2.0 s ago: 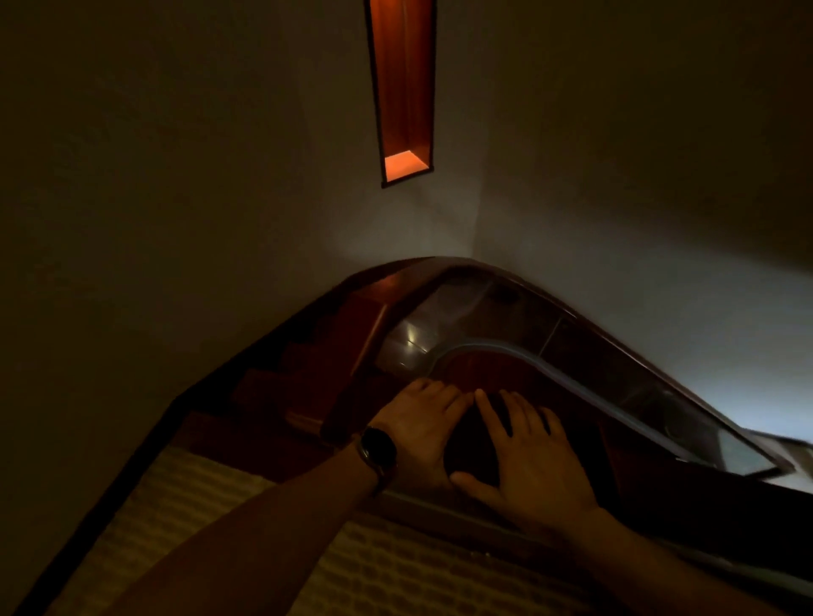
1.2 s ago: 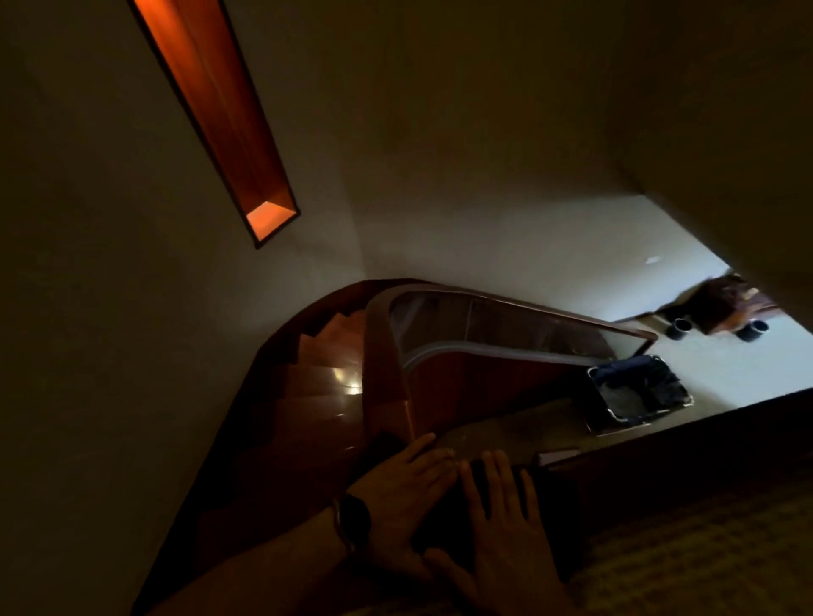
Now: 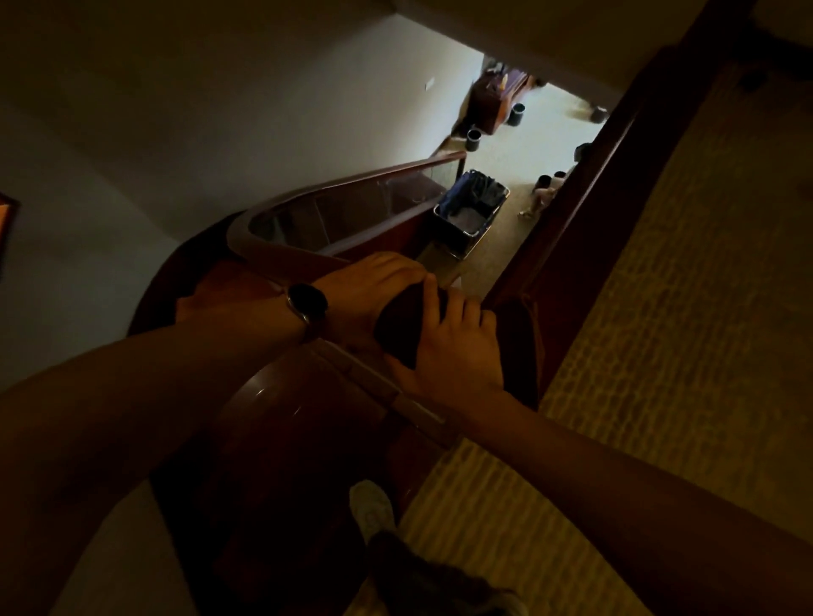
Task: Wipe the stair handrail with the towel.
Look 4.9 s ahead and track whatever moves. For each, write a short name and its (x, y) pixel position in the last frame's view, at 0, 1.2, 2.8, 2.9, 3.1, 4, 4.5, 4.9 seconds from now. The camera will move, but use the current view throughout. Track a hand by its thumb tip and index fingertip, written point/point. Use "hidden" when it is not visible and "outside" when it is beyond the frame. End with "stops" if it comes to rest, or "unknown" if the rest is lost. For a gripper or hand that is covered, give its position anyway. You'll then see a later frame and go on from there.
brown towel: (426, 330) (305, 271) (242, 242) (243, 240) (240, 236) (245, 222) (255, 215) (267, 210)
left hand: (397, 350)/(426, 275) (294, 295)/(315, 249) (234, 253)/(253, 236) (240, 250)/(258, 231) (237, 246)/(251, 232) (245, 227)/(262, 214) (253, 221)/(274, 210) (265, 214)/(285, 205)
right hand: (383, 346)/(438, 277) (268, 280)/(300, 232) (213, 239)/(240, 218) (215, 236)/(238, 216) (217, 234)/(241, 216) (226, 221)/(244, 206) (238, 212)/(255, 201) (253, 207)/(269, 197)

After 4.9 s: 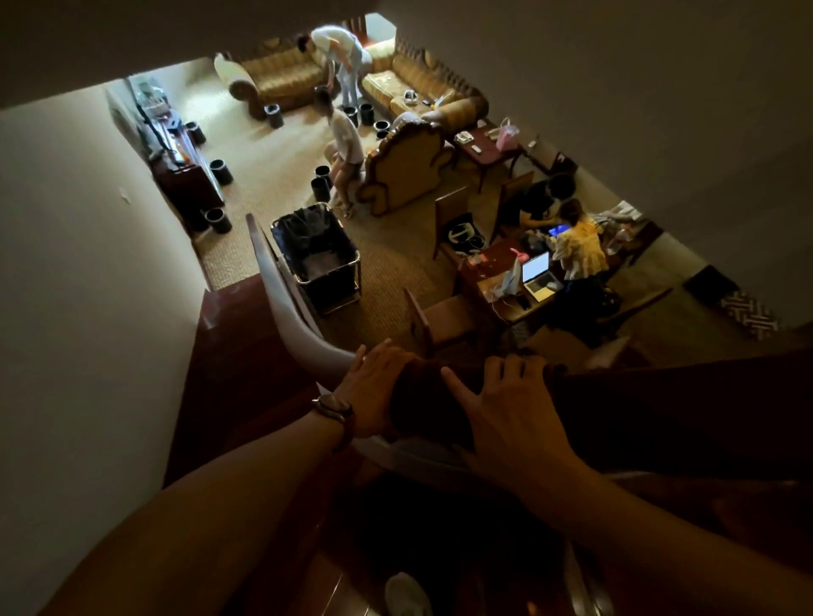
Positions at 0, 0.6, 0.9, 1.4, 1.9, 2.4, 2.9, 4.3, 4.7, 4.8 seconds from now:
brown towel: (442, 400) (350, 377) (334, 368) (302, 343) (287, 321) (280, 301) (273, 281) (262, 248) (259, 244) (258, 242)
left hand: (411, 429)/(414, 354) (331, 400)/(344, 342) (314, 387)/(333, 338) (287, 356)/(309, 318) (275, 328)/(297, 299) (269, 308)/(290, 284) (263, 288)/(282, 268) (253, 253)/(269, 239) stops
right hand: (445, 434)/(440, 354) (340, 401)/(352, 345) (319, 389)/(335, 336) (280, 357)/(301, 319) (269, 333)/(291, 303) (266, 311)/(287, 286) (260, 288)/(278, 268) (252, 250)/(266, 238) (250, 245)/(264, 234) (249, 244)/(263, 232)

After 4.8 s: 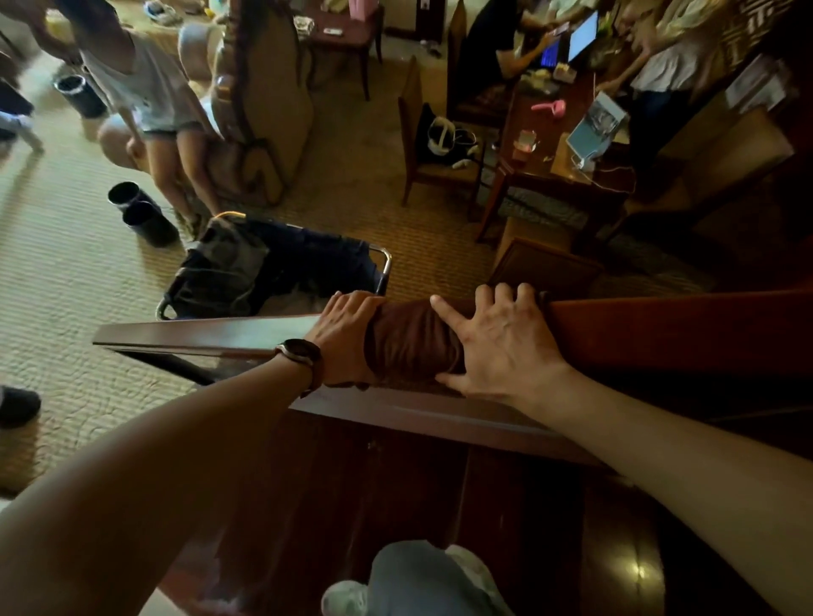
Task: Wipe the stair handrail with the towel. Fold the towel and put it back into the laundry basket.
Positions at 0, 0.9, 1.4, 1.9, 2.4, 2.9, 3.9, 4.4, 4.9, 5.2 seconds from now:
brown towel: (423, 340) (243, 339) (201, 342) (171, 339) (135, 338) (109, 338) hidden hidden hidden (51, 241)
left hand: (387, 381)/(385, 300) (228, 366)/(230, 314) (190, 365)/(194, 319) (157, 359)/(167, 317) (131, 354)/(135, 320) (104, 352)/(115, 321) unknown
right hand: (432, 372)/(434, 288) (234, 360)/(244, 307) (190, 357)/(201, 312) (162, 354)/(174, 312) (126, 351)/(134, 314) (103, 348)/(113, 315) unknown

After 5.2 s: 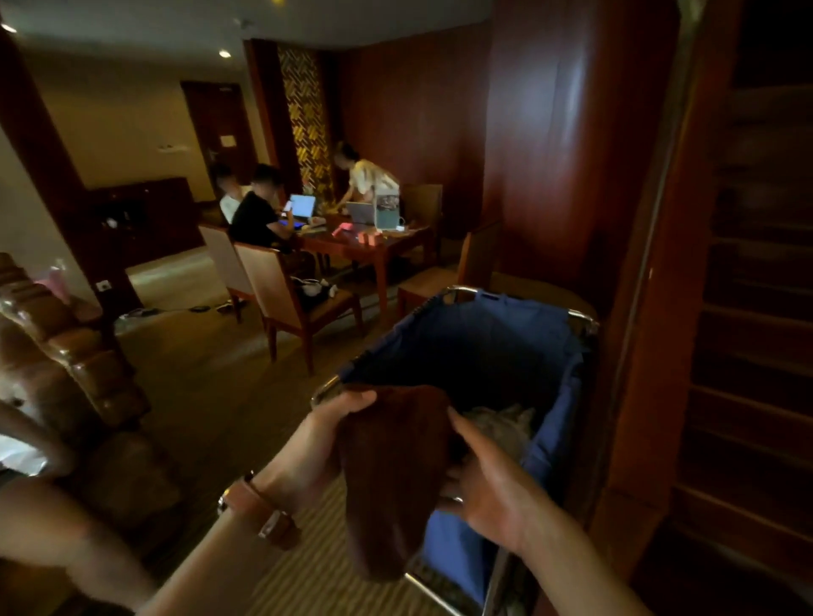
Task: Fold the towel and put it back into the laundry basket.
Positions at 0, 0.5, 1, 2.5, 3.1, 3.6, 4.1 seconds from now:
brown towel: (394, 472) (409, 392) (398, 397) (361, 362) (353, 341) (338, 350) (402, 365)
left hand: (377, 399)/(396, 407) (384, 344)/(386, 363) (376, 353)/(386, 350) (339, 362)/(355, 291) (323, 327)/(327, 282) (273, 303)/(307, 318) (377, 361)/(395, 347)
right hand: (450, 407)/(417, 423) (452, 364)/(456, 346) (432, 402)/(449, 375) (384, 316)/(396, 332) (401, 346)/(395, 318) (417, 308)/(387, 316) (419, 372)/(428, 361)

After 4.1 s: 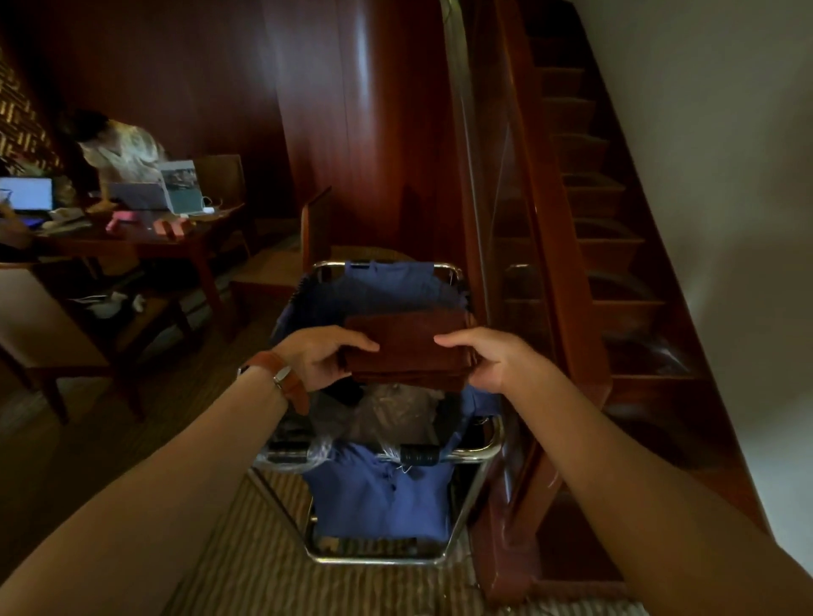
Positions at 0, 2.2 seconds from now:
brown towel: (406, 348) (387, 432)
left hand: (381, 353)/(385, 332) (388, 410)/(389, 417)
right hand: (432, 348)/(431, 334) (388, 425)/(388, 431)

